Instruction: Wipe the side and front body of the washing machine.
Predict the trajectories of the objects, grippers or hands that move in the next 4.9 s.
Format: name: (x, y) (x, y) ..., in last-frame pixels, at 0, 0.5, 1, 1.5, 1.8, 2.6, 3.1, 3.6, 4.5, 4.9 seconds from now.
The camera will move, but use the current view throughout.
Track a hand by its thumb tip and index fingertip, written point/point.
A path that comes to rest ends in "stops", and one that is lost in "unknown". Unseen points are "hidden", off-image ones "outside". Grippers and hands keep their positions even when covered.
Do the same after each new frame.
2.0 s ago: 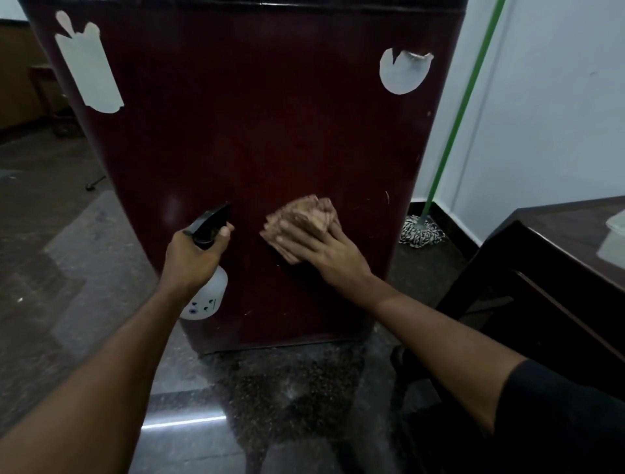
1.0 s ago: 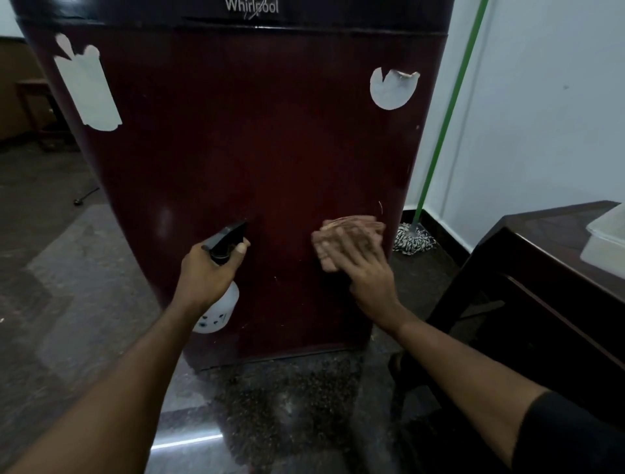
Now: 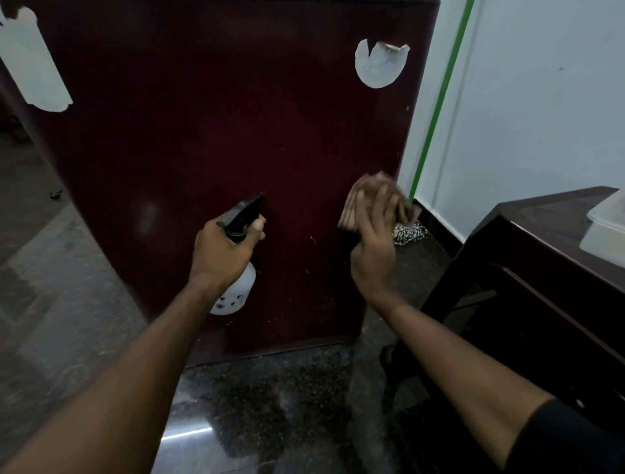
white spray bottle with black trigger: (235, 269) (243, 276) (243, 279) (241, 287) (260, 285) (311, 309) (279, 315) (256, 321) (262, 312) (246, 321)
brown checked cloth: (376, 202) (394, 185) (397, 185) (352, 259) (356, 256) (355, 277) (395, 258) (378, 207) (351, 252) (337, 234)
left hand: (259, 218)/(262, 218) (270, 230)/(276, 229) (272, 236)/(277, 235) (274, 242)/(277, 244) (294, 243)/(296, 240) (348, 287)/(345, 262) (318, 274)/(313, 274) (291, 277)/(280, 285) (296, 270)/(287, 277) (280, 279)/(270, 285)
right hand: (374, 246)/(366, 193) (384, 226)/(385, 175) (386, 226)/(397, 175) (363, 269)/(352, 250) (375, 252)/(363, 237) (356, 260)/(346, 273) (404, 237)/(411, 235) (360, 215)/(372, 196) (344, 268)/(332, 259) (325, 248)/(315, 242)

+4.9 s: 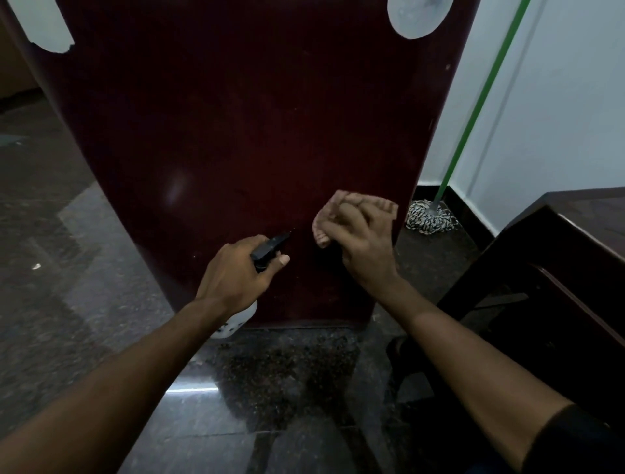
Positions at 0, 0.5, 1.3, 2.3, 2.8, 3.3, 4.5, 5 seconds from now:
white spray bottle with black trigger: (245, 293) (231, 294) (195, 314) (167, 320) (145, 330) (129, 331) (69, 369) (73, 359)
brown checked cloth: (352, 213) (322, 232) (290, 219) (262, 236) (220, 249) (208, 255) (200, 272) (192, 269)
left hand: (284, 254)/(274, 259) (268, 251)/(259, 255) (230, 270)/(225, 273) (204, 288)/(193, 290) (184, 295)/(172, 292) (167, 294)/(149, 298) (119, 326)/(97, 337) (128, 322)/(102, 335)
right hand: (337, 226)/(326, 219) (321, 256)/(309, 250) (285, 245)/(273, 236) (274, 258)/(272, 248) (233, 271)/(218, 252) (224, 281)/(225, 273) (216, 293)/(207, 283) (209, 291)/(209, 283)

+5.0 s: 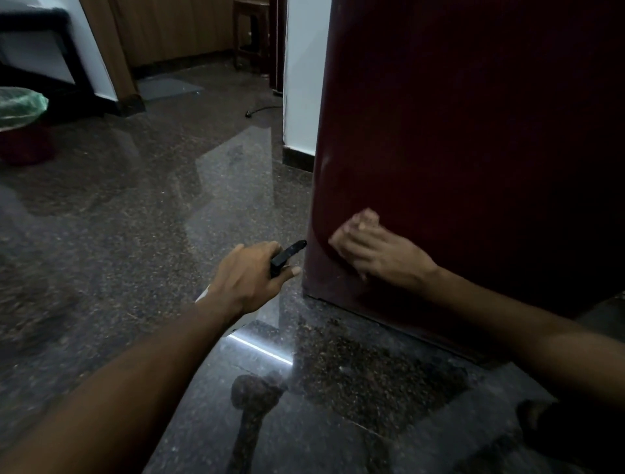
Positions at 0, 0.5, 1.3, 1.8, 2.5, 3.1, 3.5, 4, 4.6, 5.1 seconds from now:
white spray bottle with black trigger: (249, 279) (236, 286) (244, 298) (241, 295) (283, 296) (300, 294) (316, 302) (338, 306) (367, 314) (408, 326)
brown checked cloth: (353, 235) (354, 248) (306, 244) (306, 243) (384, 284) (431, 285) (417, 289) (434, 304) (487, 322) (617, 343)
left hand: (299, 264)/(274, 266) (293, 279)/(272, 275) (294, 291)/(275, 283) (292, 288)/(274, 280) (333, 288)/(318, 277) (349, 287)/(333, 279) (361, 296)/(348, 282) (382, 300)/(370, 283) (407, 315)/(394, 298) (457, 326)/(437, 309)
right hand: (366, 263)/(361, 255) (363, 271)/(349, 257) (309, 266)/(302, 251) (308, 265)/(305, 251) (401, 299)/(390, 294) (451, 307)/(432, 293) (435, 314)/(412, 299) (447, 331)/(424, 318) (498, 338)/(484, 320) outside

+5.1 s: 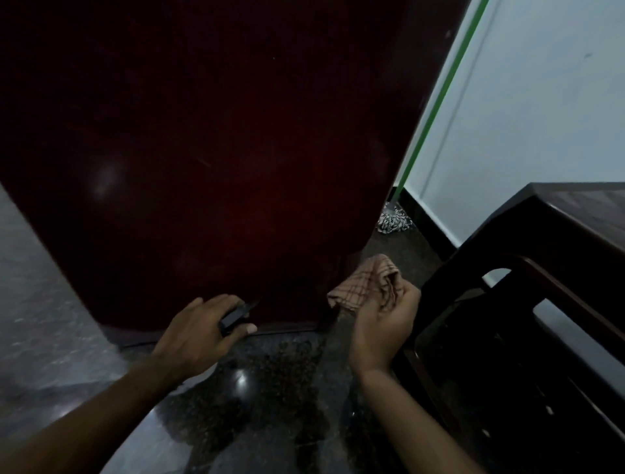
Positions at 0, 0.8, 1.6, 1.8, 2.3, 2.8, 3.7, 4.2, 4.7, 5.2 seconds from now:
white spray bottle with black trigger: (212, 344) (223, 348) (224, 349) (220, 351) (206, 357) (195, 362) (170, 367) (162, 375) (121, 389) (85, 412)
brown checked cloth: (369, 283) (361, 262) (340, 291) (331, 317) (318, 326) (298, 319) (301, 322) (269, 315) (241, 316) (201, 313)
left hand: (255, 323)/(245, 310) (266, 326)/(256, 314) (268, 329)/(257, 318) (262, 329)/(252, 319) (249, 333)/(237, 324) (235, 336)/(226, 325) (213, 338)/(203, 329) (205, 345)/(196, 335) (171, 353)/(157, 343) (142, 372)/(125, 359)
right hand: (379, 289)/(390, 283) (368, 250)/(373, 245) (351, 296)/(353, 284) (337, 320)/(343, 308) (322, 327)/(321, 317) (303, 324)/(310, 307) (307, 317)/(307, 310) (274, 312)/(280, 301) (245, 318)/(242, 309) (210, 325)/(199, 316)

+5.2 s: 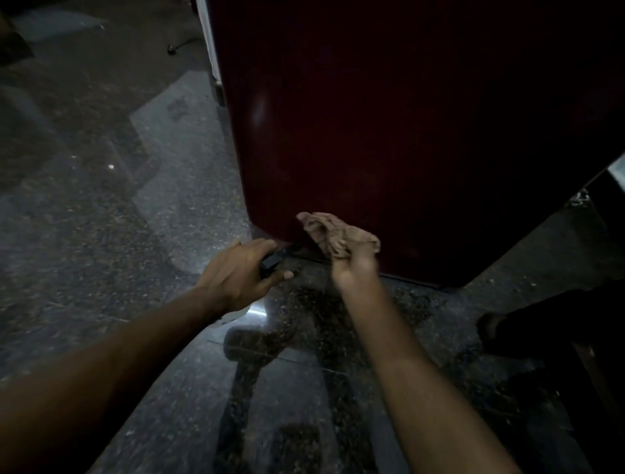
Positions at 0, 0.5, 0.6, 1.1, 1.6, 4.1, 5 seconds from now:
white spray bottle with black trigger: (248, 287) (223, 285) (224, 284) (203, 286) (191, 289) (394, 14) outside
brown checked cloth: (337, 237) (308, 241) (320, 253) (302, 256) (279, 252) hidden hidden
left hand: (291, 271)/(278, 256) (266, 271)/(251, 259) (263, 270)/(248, 260) (245, 270)/(227, 266) (232, 272)/(216, 267) outside outside
right hand: (344, 249)/(333, 239) (311, 250)/(303, 237) (321, 254)/(310, 242) (303, 260)/(301, 252) (277, 249)/(274, 244) unknown

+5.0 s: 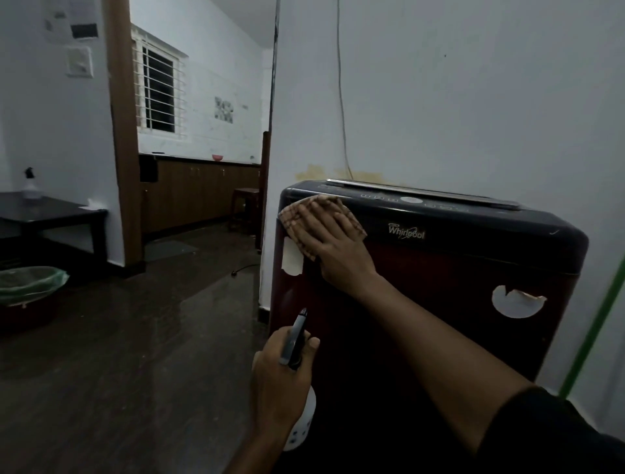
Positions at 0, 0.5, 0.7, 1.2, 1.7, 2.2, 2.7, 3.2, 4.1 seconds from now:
white spray bottle with black trigger: (296, 386) (258, 383) (251, 391) (262, 397) (285, 414) (302, 410) (399, 366) (465, 247) (473, 70)
brown checked cloth: (320, 221) (291, 268) (285, 306) (287, 389) (281, 471) (393, 454) (525, 325) (534, 212) (530, 132)
left hand: (311, 335)/(309, 339) (266, 332)/(265, 346) (260, 338)/(256, 352) (278, 352)/(272, 363) (304, 373)/(295, 382) (324, 371)/(320, 373) (425, 327)/(420, 325) (508, 208)/(496, 215) (512, 62)/(503, 61)
right hand: (325, 249)/(299, 217) (291, 293)/(268, 273) (282, 331)/(262, 316) (288, 432)/(275, 418) (295, 449)/(272, 461) outside/(378, 453) (512, 355)/(520, 312) (517, 232)/(531, 197) (530, 126)/(509, 139)

